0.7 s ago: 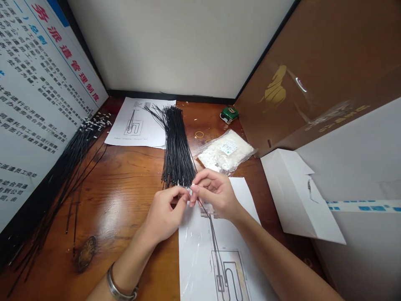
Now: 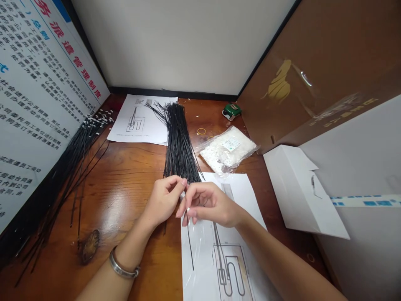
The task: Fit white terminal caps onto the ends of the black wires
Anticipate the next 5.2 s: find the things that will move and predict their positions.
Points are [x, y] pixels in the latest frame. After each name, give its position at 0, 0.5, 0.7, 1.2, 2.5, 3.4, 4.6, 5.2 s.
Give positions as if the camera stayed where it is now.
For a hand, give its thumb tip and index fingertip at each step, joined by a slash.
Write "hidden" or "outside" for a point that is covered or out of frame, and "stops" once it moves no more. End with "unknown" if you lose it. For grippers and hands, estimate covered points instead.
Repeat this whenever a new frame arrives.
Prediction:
thin black wire: [189, 238] [184, 229] [184, 228] [184, 233] [187, 236] [182, 237] [187, 240] [196, 235]
small white terminal cap: [187, 210] [185, 178] [184, 172] [185, 171] [193, 176] [188, 173] [188, 174] [191, 171]
left hand: [188, 180]/[187, 193] [188, 184]/[188, 198] [187, 184]/[188, 199] [189, 192]/[189, 207] [191, 183]/[197, 193] [191, 192]/[192, 205] [193, 192]/[192, 207] [187, 180]/[188, 191]
right hand: [186, 213]/[191, 210] [188, 177]/[191, 178] [189, 173]/[190, 174] [194, 170]/[196, 171] [194, 174]/[196, 175] [191, 172]/[193, 173] stops

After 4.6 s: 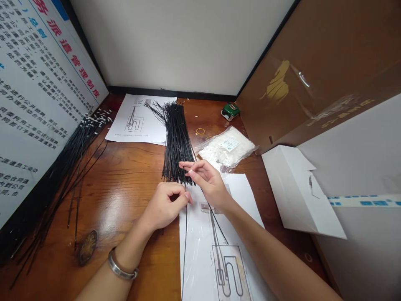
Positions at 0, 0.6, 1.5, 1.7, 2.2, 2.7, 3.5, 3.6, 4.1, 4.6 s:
thin black wire: [185, 241] [194, 235] [217, 233] [217, 234] [215, 233] [220, 234] [224, 236] [224, 237] [227, 245] [232, 253]
thin black wire: hidden hidden [163, 195] [163, 195] [163, 195] [163, 195] [163, 191] [164, 185] [167, 177] hidden
thin black wire: [210, 209] [210, 209] [210, 209] [210, 209] [210, 209] [210, 209] [210, 209] [210, 209] [210, 209] [217, 223]
left hand: [191, 192]/[191, 208] [186, 180]/[187, 191] [184, 161]/[184, 165] [183, 160]/[185, 164] [184, 163]/[185, 161] [181, 161]/[184, 157] [161, 215]/[151, 226] [165, 199]/[159, 212] [161, 210]/[147, 205] [203, 208]/[213, 204]
right hand: [190, 172]/[192, 172] [191, 170]/[194, 172] [193, 166]/[196, 167] [193, 166]/[195, 167] [192, 167]/[194, 168] [194, 167]/[197, 169] [212, 161]/[215, 163] [211, 162]/[214, 165] [214, 164]/[216, 166] [226, 166]/[230, 168]

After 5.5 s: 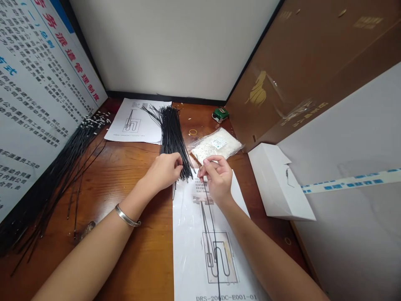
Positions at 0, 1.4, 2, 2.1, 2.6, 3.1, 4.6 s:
thin black wire: [214, 231] hidden [158, 219] [158, 219] [164, 224] [161, 223] [155, 222]
left hand: [181, 166]/[182, 168] [181, 165]/[182, 167] [177, 163]/[175, 167] [179, 165]/[176, 169] [182, 169]/[180, 172] [184, 173]/[184, 176] [185, 170]/[181, 174]
right hand: [204, 161]/[207, 162] [176, 173]/[178, 173] [183, 164]/[184, 164] [183, 164]/[183, 164] [183, 164]/[184, 165] [186, 160]/[188, 161] [184, 163]/[186, 163]

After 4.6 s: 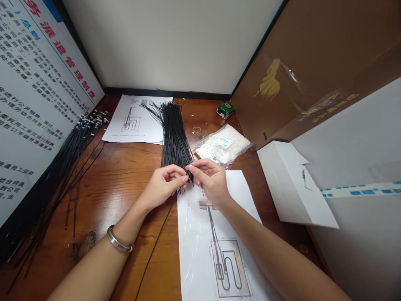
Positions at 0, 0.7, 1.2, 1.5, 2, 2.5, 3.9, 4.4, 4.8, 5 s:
left hand: [191, 176]/[186, 179] [186, 170]/[183, 172] stops

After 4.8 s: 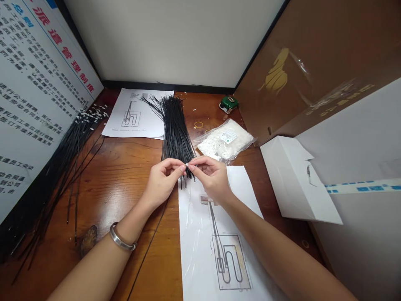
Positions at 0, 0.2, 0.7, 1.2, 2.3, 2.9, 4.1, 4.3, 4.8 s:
thin black wire: [154, 234] [153, 234] [152, 235] [153, 234] [159, 233] [154, 232] [154, 235] [134, 225] [93, 207]
small white terminal cap: [187, 165] [188, 165] [187, 165] [187, 166] [186, 169] [186, 167] [188, 164] [190, 164] [90, 117]
left hand: [187, 168]/[184, 170] [187, 168]/[185, 170] [188, 168]/[185, 170] [187, 168]/[185, 171] [187, 169]/[185, 173] [186, 167]/[186, 173] [187, 169]/[187, 168] [187, 172]/[190, 168] [99, 120]/[93, 124]
right hand: [189, 167]/[190, 167] [190, 166]/[191, 167] [189, 166]/[190, 168] [188, 166]/[190, 168] [186, 169]/[190, 171] [188, 167]/[189, 169] [192, 168]/[184, 166] [193, 172]/[188, 160] [227, 155]/[219, 151]

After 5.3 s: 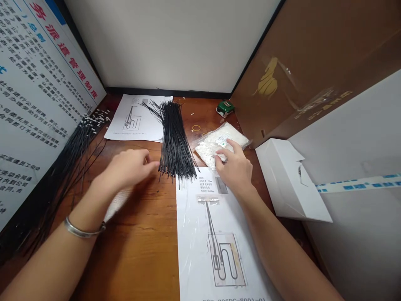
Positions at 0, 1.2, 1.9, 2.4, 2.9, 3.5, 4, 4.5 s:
thin black wire: hidden [171, 182] [174, 197] [177, 223] [179, 224] [168, 234] [160, 233] [165, 236]
small white terminal cap: hidden hidden [175, 177] [173, 199] [178, 186] [177, 175] [178, 176] [176, 187]
left hand: [160, 162]/[148, 164] [167, 175]/[167, 175] [179, 196]/[171, 201] [171, 167]/[175, 178] [184, 192]/[172, 208] [176, 180]/[170, 196] [183, 188]/[174, 205] [172, 171]/[178, 178]
right hand: [218, 157]/[215, 155] [172, 195]/[169, 198] [183, 178]/[178, 177] [176, 201]/[171, 202] [182, 183]/[178, 183] [184, 182]/[179, 181] [184, 178]/[179, 176] [181, 188]/[176, 190]

